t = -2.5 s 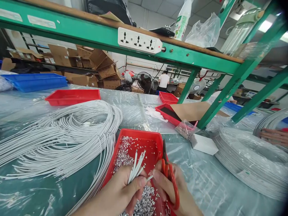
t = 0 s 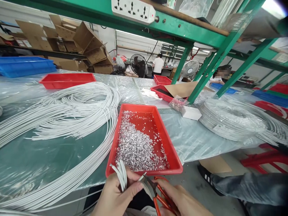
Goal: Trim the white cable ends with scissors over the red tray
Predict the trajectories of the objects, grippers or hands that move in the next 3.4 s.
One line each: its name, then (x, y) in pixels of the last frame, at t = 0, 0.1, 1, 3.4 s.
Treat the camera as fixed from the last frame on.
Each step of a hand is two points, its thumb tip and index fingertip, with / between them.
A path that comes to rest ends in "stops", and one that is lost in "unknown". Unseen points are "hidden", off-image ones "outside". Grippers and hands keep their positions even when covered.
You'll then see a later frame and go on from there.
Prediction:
red-handled scissors: hidden (157, 196) (163, 174) (163, 180)
bunch of white cables: (122, 180) (123, 178) (131, 181) (127, 172)
left hand: (143, 181)/(138, 185) (143, 179)/(139, 187) (144, 183)/(144, 189) (147, 166)/(141, 169)

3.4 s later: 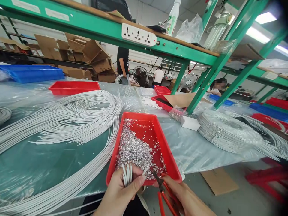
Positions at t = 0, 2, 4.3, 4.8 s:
red-handled scissors: (162, 190) (163, 172) (163, 177) (168, 177)
bunch of white cables: (127, 178) (135, 188) hidden (135, 184)
left hand: (147, 172)/(141, 177) (151, 185)/(146, 193) unknown
right hand: (163, 214)/(156, 185) (153, 174)/(157, 189) (148, 181)/(150, 180) (151, 177)/(154, 180)

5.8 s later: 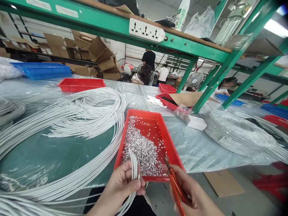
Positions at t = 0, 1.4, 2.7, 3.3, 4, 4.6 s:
red-handled scissors: (174, 182) (168, 175) (171, 177) (173, 178) (178, 162) (173, 182)
bunch of white cables: (134, 174) hidden (140, 172) (142, 174) (148, 179) (142, 172)
right hand: (171, 196)/(167, 167) (154, 181)/(154, 185) (152, 184)/(155, 182) (154, 180)/(154, 180) (163, 161)/(159, 163) (156, 184)/(156, 181)

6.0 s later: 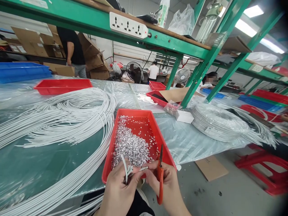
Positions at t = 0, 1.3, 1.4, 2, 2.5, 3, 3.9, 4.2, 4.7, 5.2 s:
red-handled scissors: (161, 174) (158, 176) (158, 177) (169, 178) (155, 167) (156, 166) (155, 147) (159, 174) (157, 180) (161, 185)
bunch of white cables: (127, 172) (123, 171) (123, 171) (126, 173) (130, 178) (129, 173) (134, 175) (127, 173) (121, 174) (122, 178)
left hand: (139, 169)/(137, 175) (142, 165)/(138, 167) (141, 165)/(137, 168) (141, 173)/(137, 187) (143, 176)/(143, 184) (142, 174)/(138, 181) (141, 177)/(145, 177) (138, 171)/(138, 170) (139, 174)/(132, 178) (134, 178)/(134, 193)
right hand: (143, 168)/(143, 172) (164, 197)/(154, 167) (163, 194)/(154, 166) (161, 186)/(162, 184) (148, 166)/(149, 179) (148, 163)/(148, 178) (148, 154)/(151, 143) (162, 189)/(154, 160) (161, 194)/(151, 174) (165, 191)/(157, 181)

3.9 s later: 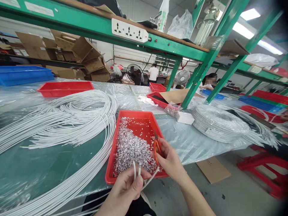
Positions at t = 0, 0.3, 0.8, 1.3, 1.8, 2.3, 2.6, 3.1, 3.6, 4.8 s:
red-handled scissors: (157, 147) (161, 174) (160, 180) (164, 184) (154, 161) (155, 160) (156, 160) (163, 166) (154, 170) (144, 156)
bunch of white cables: (137, 175) (131, 172) (125, 173) (126, 177) (129, 180) (127, 174) (129, 174) (130, 177) (133, 182) hidden
left hand: (144, 176)/(148, 177) (141, 170)/(141, 169) (143, 173)/(135, 177) (138, 177)/(137, 192) (144, 175)/(145, 185) (141, 173)/(142, 179) (144, 176)/(143, 183) (144, 177)/(145, 189) (148, 188)/(145, 203) unknown
right hand: (150, 154)/(153, 143) (164, 188)/(156, 160) (164, 193)/(153, 174) (168, 190)/(159, 181) (148, 164)/(158, 181) (147, 163)/(154, 175) (148, 164)/(156, 181) (146, 173)/(151, 179) (145, 185)/(153, 183) (141, 174)/(150, 172)

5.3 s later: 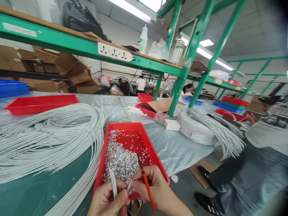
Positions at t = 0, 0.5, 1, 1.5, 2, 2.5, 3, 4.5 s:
red-handled scissors: (145, 180) (147, 187) (146, 193) (142, 204) (144, 202) (145, 203) (145, 204) (146, 164)
bunch of white cables: hidden (117, 189) (105, 195) (105, 198) (105, 199) (107, 198) (108, 198) (118, 197)
right hand: (128, 188)/(132, 186) (132, 194)/(140, 191) outside/(140, 176) outside/(138, 197) outside/(140, 195) outside/(145, 203) outside/(144, 202) (134, 175)/(137, 154)

